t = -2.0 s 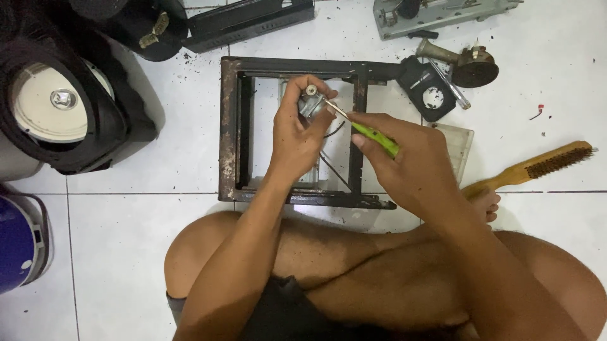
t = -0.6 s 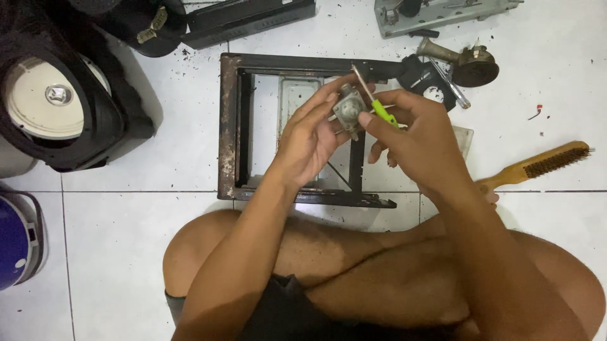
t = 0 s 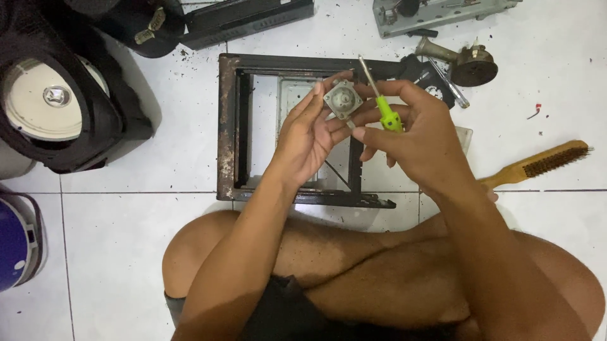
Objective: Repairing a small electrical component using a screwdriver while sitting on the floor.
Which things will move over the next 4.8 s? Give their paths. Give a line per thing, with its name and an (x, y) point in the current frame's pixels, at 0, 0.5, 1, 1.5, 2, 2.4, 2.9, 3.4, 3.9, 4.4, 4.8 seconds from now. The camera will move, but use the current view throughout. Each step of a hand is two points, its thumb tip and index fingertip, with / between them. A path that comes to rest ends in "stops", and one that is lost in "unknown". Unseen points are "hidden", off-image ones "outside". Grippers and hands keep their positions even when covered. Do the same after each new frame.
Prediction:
green-handled screwdriver: (382, 104) (378, 107) (378, 106) (374, 121) (390, 117) (385, 123) (393, 145) (381, 145) stops
small square metal valve body: (342, 100) (349, 110) (352, 119) (347, 117) (345, 106) (340, 97) (364, 99) (385, 94) (391, 74) (387, 76) (387, 78)
left hand: (320, 89)/(346, 76) (326, 90)/(357, 96) (331, 95)/(361, 97) (329, 100)/(351, 100) (363, 130)/(355, 75) (339, 90)/(343, 77) (390, 117)/(374, 79) (405, 112)/(392, 77) (415, 87)/(394, 58) (408, 90)/(400, 57) (401, 97)/(402, 61)
right hand: (361, 137)/(365, 94) (356, 128)/(367, 92) (367, 114)/(371, 102) (351, 121)/(363, 105) (372, 107)/(367, 96) (385, 109)/(383, 109) (391, 122)/(397, 123) (391, 128)/(399, 127) (445, 44)/(439, 49) outside outside

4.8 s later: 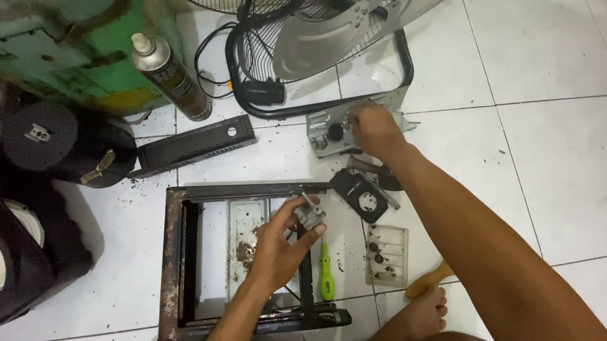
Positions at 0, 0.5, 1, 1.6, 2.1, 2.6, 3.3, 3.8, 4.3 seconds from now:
small square metal valve body: (309, 214) (308, 212) (270, 237) (259, 240) (251, 231) (243, 237) (257, 235) stops
small brass nozzle fitting: hidden (371, 123) (324, 236) (286, 234) (284, 239) (275, 236) stops
left hand: (324, 230)/(320, 198) (328, 224)/(313, 194) (285, 250)/(268, 221) (281, 255)/(265, 215) (231, 233)/(251, 210) (224, 226)/(257, 211) (250, 235)/(260, 213) (262, 242)/(263, 214) (254, 239)/(261, 213)
right hand: (358, 126)/(353, 124) (380, 126)/(377, 121) (323, 248)/(325, 223) (291, 237)/(297, 221) (295, 244)/(294, 231) (290, 246)/(289, 232) (284, 250)/(284, 238) (289, 242)/(288, 237) (286, 242)/(284, 227)

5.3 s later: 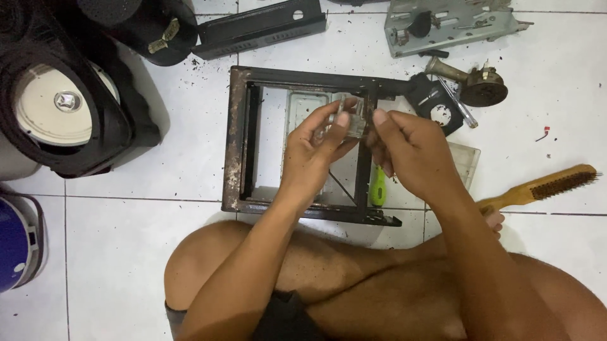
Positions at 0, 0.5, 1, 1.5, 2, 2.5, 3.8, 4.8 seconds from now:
left hand: (342, 119)/(349, 105) (348, 121)/(350, 107) (344, 119)/(345, 107) (345, 119)/(347, 109) (337, 117)/(342, 108) (338, 117)/(343, 109) (340, 120)/(346, 110) (318, 109)/(343, 116)
right hand: (383, 115)/(368, 143) (379, 114)/(372, 152) (381, 120)/(366, 148) (375, 119)/(371, 139) (372, 123)/(372, 115) (373, 119)/(370, 120) (371, 124)/(370, 116) (379, 117)/(369, 119)

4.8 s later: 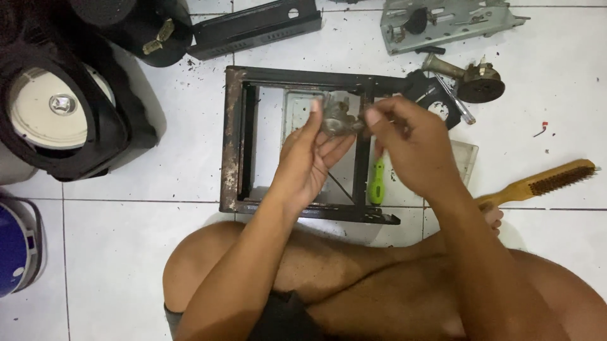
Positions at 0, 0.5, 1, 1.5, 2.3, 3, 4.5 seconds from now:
small square metal valve body: (337, 117) (333, 119) (332, 118) (338, 117) (347, 123) (346, 122) (356, 115)
small brass nozzle fitting: (358, 123) (352, 115) (351, 113) (360, 108) (363, 108) (364, 108) hidden
left hand: (313, 106)/(338, 113) (314, 95)/(339, 116) (316, 97)/(337, 116) (355, 123)/(332, 102) (364, 135)/(350, 104) (370, 128)/(357, 103) (378, 123)/(370, 99)
right hand: (374, 114)/(365, 116) (362, 122)/(359, 110) (379, 123)/(369, 90) (382, 117)/(374, 100) (367, 119)/(365, 110) (373, 121)/(372, 111) (445, 14)/(443, 12)

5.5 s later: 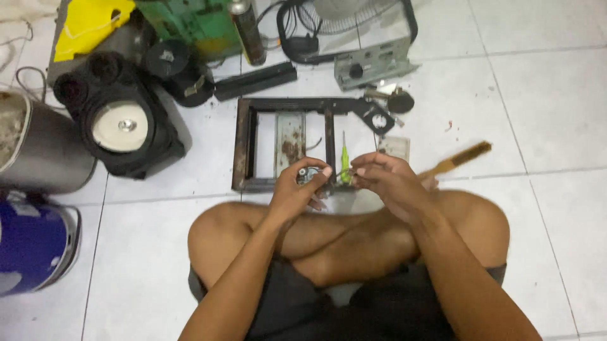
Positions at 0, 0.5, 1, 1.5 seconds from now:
small square metal valve body: (310, 175) (322, 213) (312, 201) (317, 186)
small metal fastener: (349, 171) (347, 193) (347, 179) (327, 184)
left hand: (329, 171)/(327, 171) (343, 209)/(338, 205) (303, 187)/(321, 180) (307, 183)/(315, 171)
right hand: (360, 170)/(353, 163) (353, 189)/(349, 180) (350, 173)/(343, 165) (332, 190)/(325, 179)

